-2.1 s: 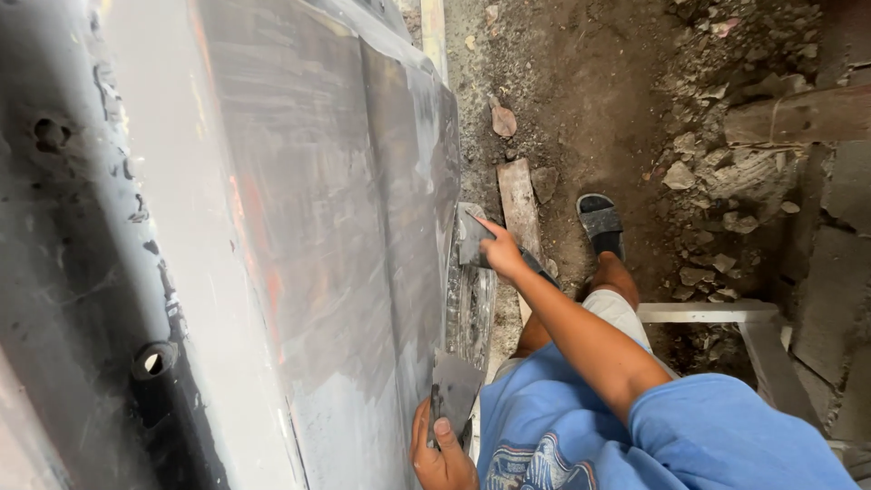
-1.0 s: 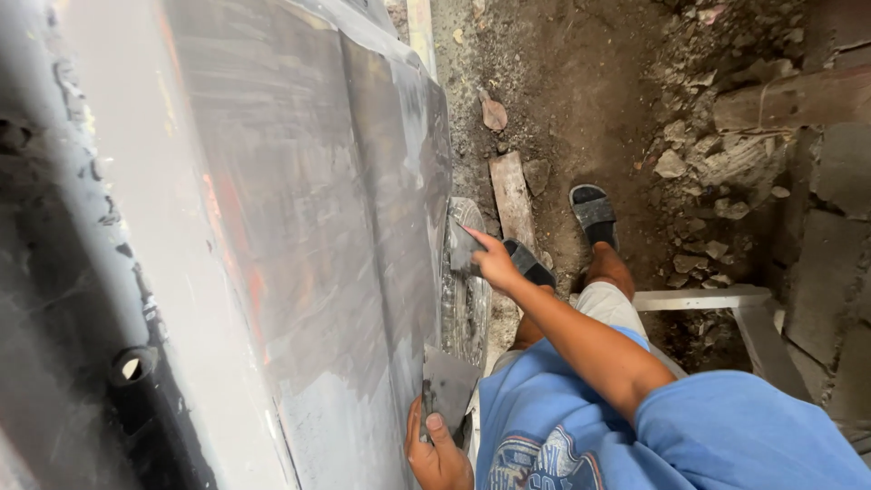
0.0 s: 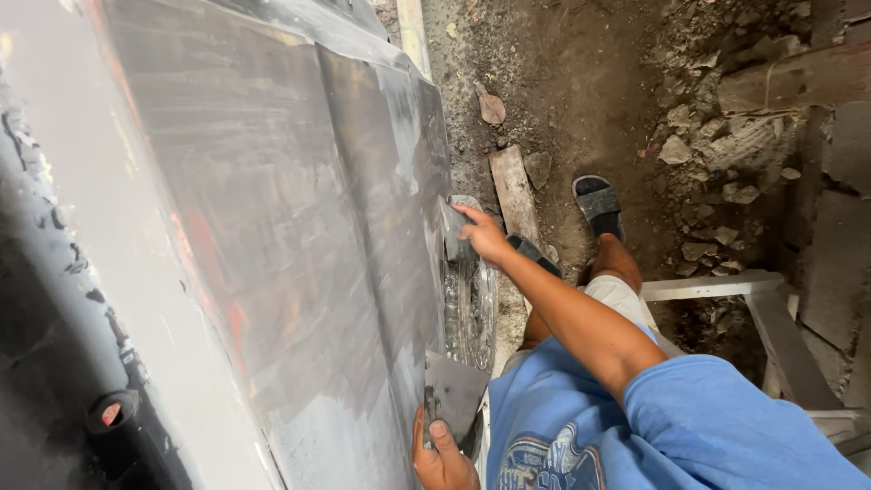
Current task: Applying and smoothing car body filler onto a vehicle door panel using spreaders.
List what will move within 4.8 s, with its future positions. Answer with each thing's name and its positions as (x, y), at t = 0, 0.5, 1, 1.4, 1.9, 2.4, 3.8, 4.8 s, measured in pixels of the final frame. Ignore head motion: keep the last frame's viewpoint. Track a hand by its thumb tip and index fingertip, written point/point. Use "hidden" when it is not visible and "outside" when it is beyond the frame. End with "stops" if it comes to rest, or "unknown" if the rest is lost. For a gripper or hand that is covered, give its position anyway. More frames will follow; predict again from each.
metal filler spreader: (455, 230) (446, 268) (441, 254) (451, 268) (467, 298) (468, 306) (446, 288) (446, 237)
metal filler spreader: (453, 391) (453, 386) (453, 378) (452, 389) (458, 405) (461, 412) (452, 388) (439, 360)
left hand: (436, 420)/(436, 392) (437, 418)/(436, 391) (437, 412)/(436, 385) (434, 416)/(437, 390) (438, 431)/(446, 403) (440, 438)/(445, 409) (433, 426)/(434, 396) (437, 388)/(420, 365)
right hand: (462, 236)/(449, 207) (465, 276)/(444, 242) (458, 261)/(441, 225) (468, 268)/(448, 237) (475, 293)/(463, 272) (478, 299)/(460, 294) (453, 299)/(442, 264) (448, 263)/(437, 229)

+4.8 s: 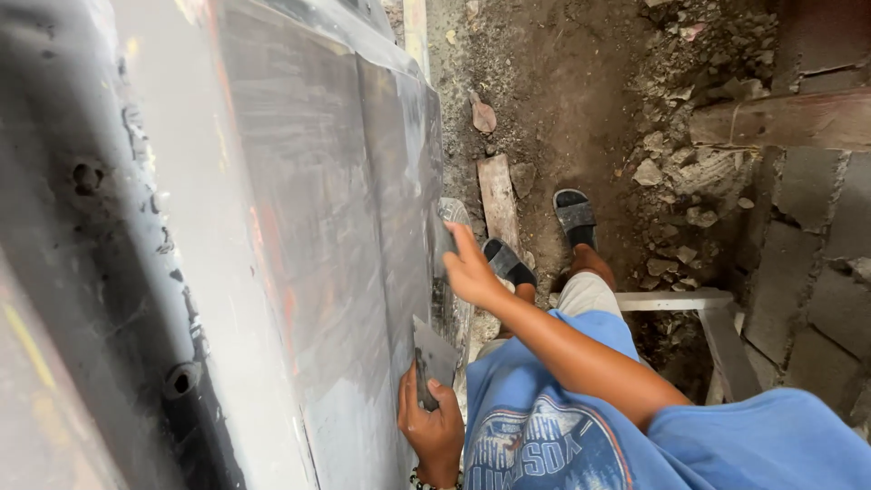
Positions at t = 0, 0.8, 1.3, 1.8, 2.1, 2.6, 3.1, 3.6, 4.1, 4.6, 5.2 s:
metal filler spreader: (444, 242) (442, 231) (517, 268) (553, 312) (534, 295) (462, 228) (447, 228) (444, 296) (453, 216) (451, 230) (442, 268)
metal filler spreader: (433, 358) (438, 347) (445, 337) (466, 315) (462, 344) (446, 380) (454, 390) (454, 380) hidden hidden (445, 379)
left hand: (430, 384)/(415, 362) (437, 370)/(419, 347) (418, 359)/(422, 344) (437, 339)/(449, 339) (426, 368)/(429, 360) (423, 403)/(410, 379) (432, 412)/(418, 392) (431, 399)/(422, 374) unknown
right hand: (444, 267)/(435, 235) (445, 255)/(434, 223) (550, 278)/(528, 235) (586, 347)/(545, 311) (562, 308)/(536, 280) (470, 225)/(464, 208) (453, 232)/(450, 206) (455, 308)/(441, 277) (460, 215)/(457, 195) (454, 228)/(447, 206) (459, 274)/(442, 251)

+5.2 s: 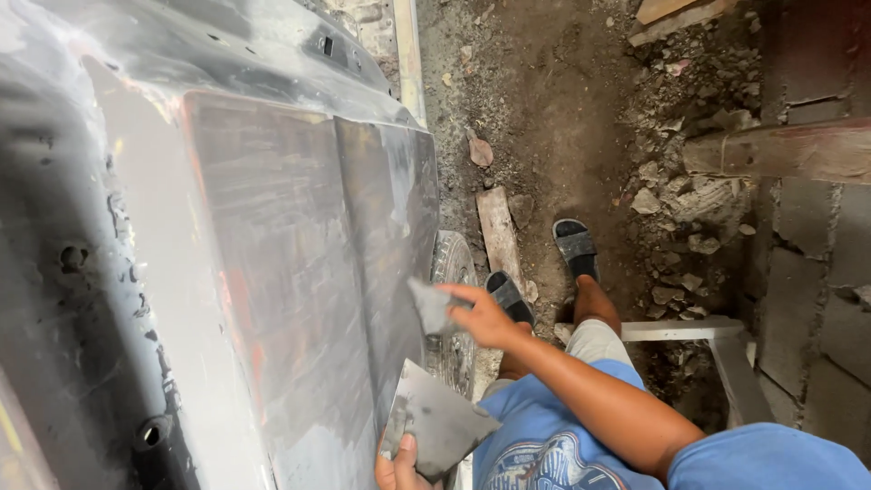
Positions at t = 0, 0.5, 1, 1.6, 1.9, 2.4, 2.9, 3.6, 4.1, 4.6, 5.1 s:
metal filler spreader: (434, 306) (454, 259) (440, 297) (453, 281) (444, 281) (439, 312) (444, 295) (459, 336) (449, 316) (433, 366) (533, 367)
metal filler spreader: (437, 419) (449, 447) (444, 437) (434, 444) (435, 455) (432, 442) (441, 449) (433, 468) (437, 475) (439, 470) (446, 448)
left hand: (410, 441)/(403, 414) (416, 466)/(404, 443) (417, 462)/(408, 435) (409, 469)/(404, 437) (409, 479)/(399, 451) (409, 471)/(400, 444) (416, 470)/(408, 441) outside/(401, 457) outside/(406, 461) outside/(407, 458) (404, 465)/(406, 437)
right hand: (451, 312)/(434, 290) (458, 258)/(451, 240) (447, 306)/(434, 280) (462, 289)/(452, 265) (450, 280)/(441, 257) (456, 323)/(439, 302) (452, 298)/(441, 275) (465, 342)/(457, 319) (456, 317)/(447, 294) (448, 374)/(432, 353) (562, 378)/(539, 328)

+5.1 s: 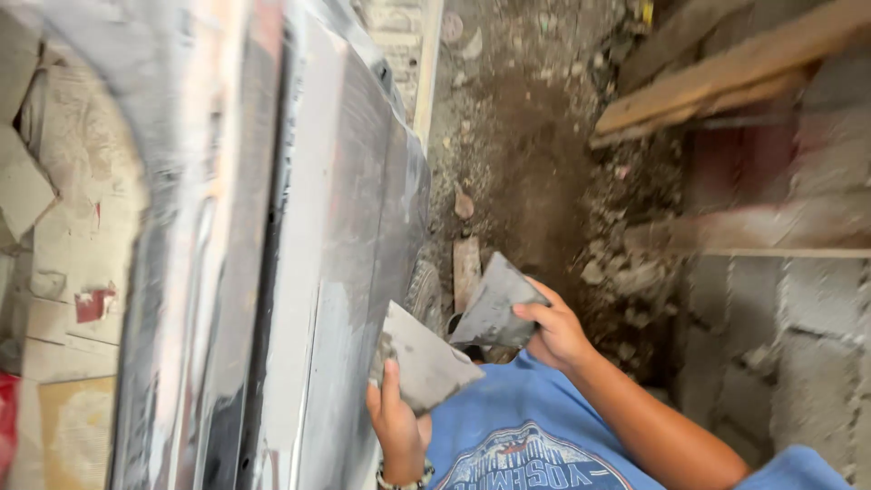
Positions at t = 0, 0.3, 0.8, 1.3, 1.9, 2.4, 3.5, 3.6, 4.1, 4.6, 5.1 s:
metal filler spreader: (497, 306) (557, 293) (520, 281) (489, 232) (502, 212) (529, 239) (453, 265) (450, 263) (431, 242) (424, 251) (414, 286)
metal filler spreader: (422, 361) (438, 312) (407, 313) (428, 344) (497, 387) (557, 415) (461, 332) (460, 333) (465, 319) (463, 321) (454, 328)
left hand: (388, 365)/(391, 352) (405, 322)/(401, 304) (373, 330)/(369, 308) (407, 370)/(407, 357) (491, 419)/(482, 404) (555, 448)/(543, 432) (456, 346)/(454, 338) (454, 345)/(452, 337) (459, 331)/(457, 324) (460, 332)/(457, 326) (451, 340)/(448, 332)
right hand: (517, 311)/(504, 281) (577, 302)/(560, 264) (544, 291)/(525, 266) (497, 212)/(488, 214) (496, 197)/(492, 208) (524, 225)/(515, 219) (462, 263)/(475, 253) (460, 262)/(469, 258) (442, 243)/(443, 242) (435, 253)/(436, 253) (423, 287)/(420, 286)

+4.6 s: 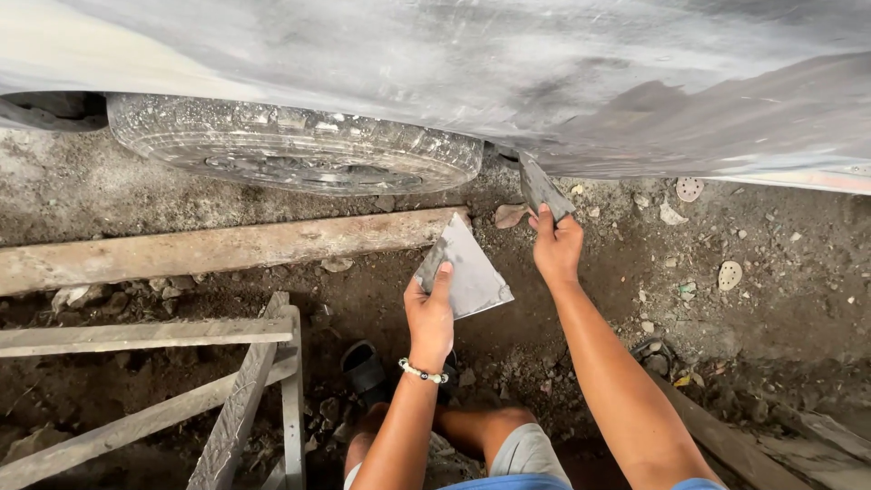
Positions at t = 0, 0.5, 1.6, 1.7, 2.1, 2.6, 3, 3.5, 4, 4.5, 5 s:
metal filler spreader: (542, 189) (529, 181) (524, 290) (531, 281) (547, 282) (521, 256) (534, 189) (531, 197) (539, 181) (557, 179) (604, 311)
metal filler spreader: (464, 271) (460, 258) (407, 262) (410, 254) (427, 244) (431, 235) (461, 238) (470, 243) (484, 244) (481, 252) (442, 294)
left hand: (446, 268)/(447, 258) (440, 256)/(443, 246) (379, 260)/(381, 243) (385, 258)/(388, 241) (402, 244)/(404, 231) (406, 235)/(407, 222) (441, 235)/(443, 226) (451, 239)/(453, 231) (462, 239)/(461, 228) (459, 250)/(457, 234) (407, 294)/(412, 275)
right hand: (543, 208)/(536, 207) (533, 199)/(524, 192) (537, 310)/(525, 300) (545, 307)/(536, 297) (559, 299)/(557, 295) (528, 271)/(527, 283) (538, 204)/(534, 204) (542, 200)/(539, 193) (557, 187)/(561, 174) (579, 188)/(583, 167) (634, 320)/(641, 311)

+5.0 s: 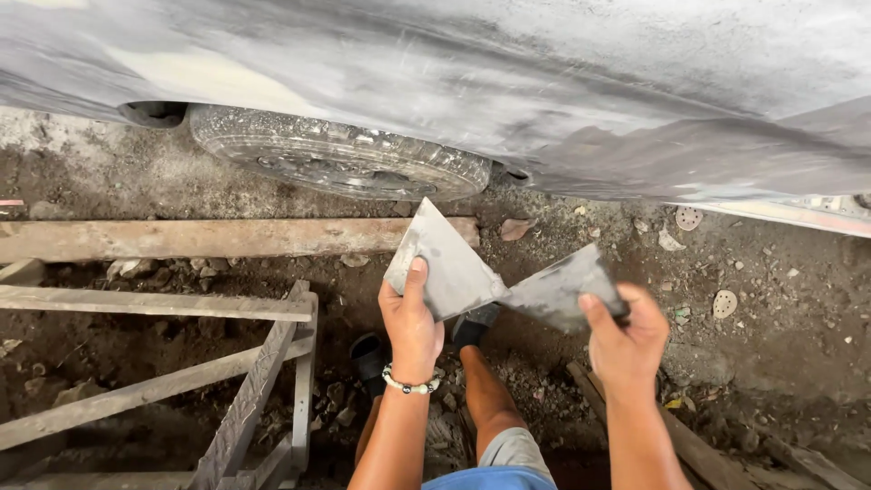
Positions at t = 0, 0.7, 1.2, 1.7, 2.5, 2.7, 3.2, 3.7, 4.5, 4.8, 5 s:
metal filler spreader: (568, 290) (527, 323) (513, 309) (517, 283) (503, 280) (489, 277) (505, 301) (526, 207) (515, 185) (522, 201) (516, 206)
metal filler spreader: (444, 265) (445, 264) (469, 296) (429, 288) (437, 271) (442, 273) (437, 261) (420, 260) (444, 266) stops
left hand: (417, 263)/(422, 250) (432, 277)/(426, 263) (466, 309)/(459, 292) (412, 293)/(418, 278) (416, 286)/(421, 270) (424, 289)/(431, 273) (419, 274)/(426, 261) (395, 276)/(400, 263) (423, 276)/(431, 265) (419, 280)/(426, 268) (418, 282)/(427, 272)
right hand: (590, 298)/(596, 291) (550, 320)/(546, 300) (525, 303)/(520, 285) (530, 299)/(526, 276) (518, 307)/(514, 280) (501, 308)/(494, 280) (519, 313)/(517, 289) (537, 213)/(534, 206) (531, 193)/(534, 187) (531, 213)/(538, 198) (522, 215)/(534, 199)

